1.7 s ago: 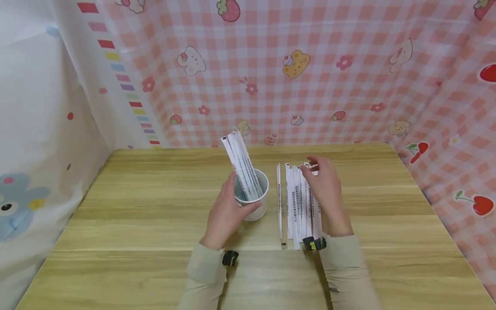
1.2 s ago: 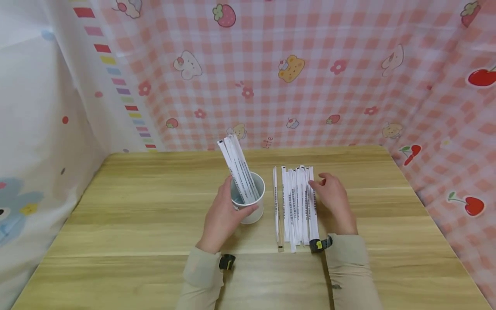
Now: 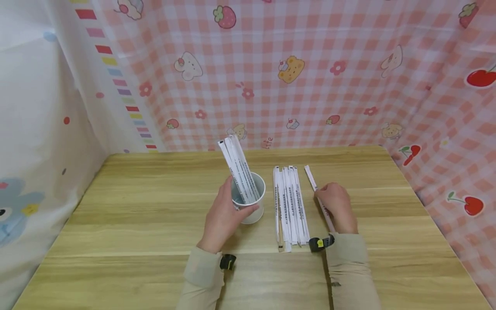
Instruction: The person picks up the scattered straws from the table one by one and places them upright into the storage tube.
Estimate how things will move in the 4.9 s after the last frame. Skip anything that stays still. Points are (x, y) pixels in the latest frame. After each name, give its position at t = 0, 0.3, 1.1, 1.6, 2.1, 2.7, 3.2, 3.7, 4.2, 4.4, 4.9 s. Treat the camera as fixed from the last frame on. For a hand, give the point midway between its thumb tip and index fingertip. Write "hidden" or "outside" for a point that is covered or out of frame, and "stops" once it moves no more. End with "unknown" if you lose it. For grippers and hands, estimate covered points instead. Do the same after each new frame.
white paper-wrapped straw: (320, 200) (322, 193) (291, 153) (258, 169) (252, 166) stops
white paper-wrapped straw: hidden hidden hidden hidden hidden hidden (301, 203) (302, 203) (307, 200) (307, 198) (309, 173)
right hand: (315, 193) (316, 180) (282, 160) (257, 171) (257, 175) (294, 159) (299, 179) (296, 195) (299, 191) (299, 189) (300, 166)

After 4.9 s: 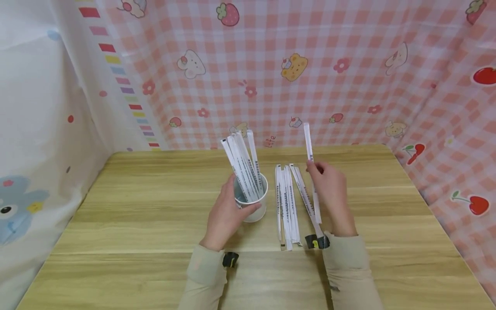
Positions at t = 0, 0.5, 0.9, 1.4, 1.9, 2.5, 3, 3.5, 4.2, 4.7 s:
white paper-wrapped straw: (312, 172) (298, 157) (266, 169) (265, 169) (258, 163) stops
white paper-wrapped straw: (305, 201) (305, 201) (305, 201) (305, 201) (305, 201) (305, 201) (305, 201) (308, 201) (308, 184) (296, 152)
right hand: (303, 164) (284, 162) (262, 173) (261, 176) (276, 165) (301, 170) (303, 188) (302, 195) (301, 179) (291, 157)

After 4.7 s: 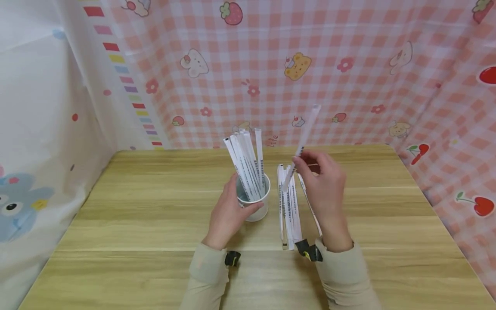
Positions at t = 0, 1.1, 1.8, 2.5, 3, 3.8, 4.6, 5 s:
white paper-wrapped straw: (299, 152) (256, 162) hidden hidden hidden hidden hidden hidden
white paper-wrapped straw: (309, 202) (309, 202) (309, 202) (311, 199) (314, 195) (320, 147) (267, 167) (267, 168)
right hand: (294, 157) (263, 174) (301, 166) (304, 195) (309, 192) (305, 157) (265, 178) (264, 181)

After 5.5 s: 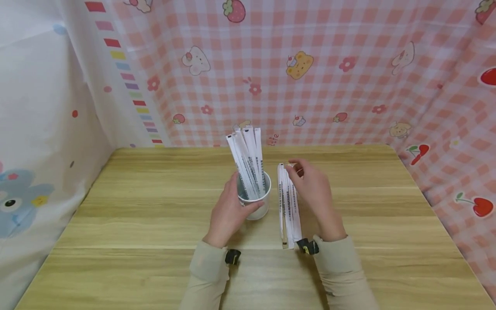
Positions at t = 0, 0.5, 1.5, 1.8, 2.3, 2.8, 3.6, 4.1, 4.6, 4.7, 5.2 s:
white paper-wrapped straw: hidden (296, 202) (294, 201) (295, 202) (305, 187) (310, 148) (265, 166) (266, 162) stops
right hand: (284, 164) (297, 175) (292, 195) (294, 194) (302, 175) (305, 154) (263, 172) (270, 170) (290, 182) (291, 187) (291, 199)

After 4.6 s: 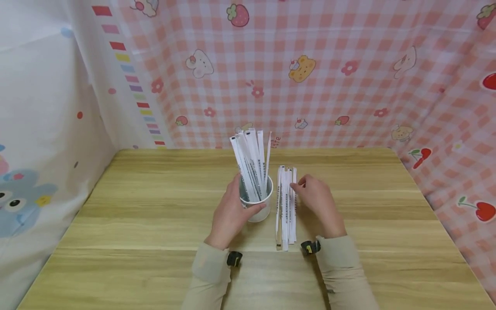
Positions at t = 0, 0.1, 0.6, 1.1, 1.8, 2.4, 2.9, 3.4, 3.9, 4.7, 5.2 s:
white paper-wrapped straw: (295, 205) (295, 205) (294, 205) (299, 204) (307, 170) (295, 154) (272, 163) (268, 165) stops
right hand: (291, 184) (292, 190) (293, 202) (298, 201) (302, 173) (285, 164) (269, 172) (268, 178) (282, 171) (289, 193) (290, 198)

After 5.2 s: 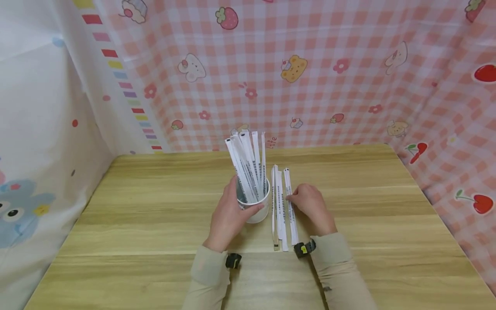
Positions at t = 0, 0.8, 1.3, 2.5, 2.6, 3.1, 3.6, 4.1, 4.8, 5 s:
white paper-wrapped straw: (291, 206) (297, 204) (301, 203) (273, 165) (272, 164) (265, 169) stops
right hand: (287, 198) (291, 201) (295, 198) (271, 170) (270, 171) (265, 178) (280, 169) (280, 187) (282, 195) (284, 193)

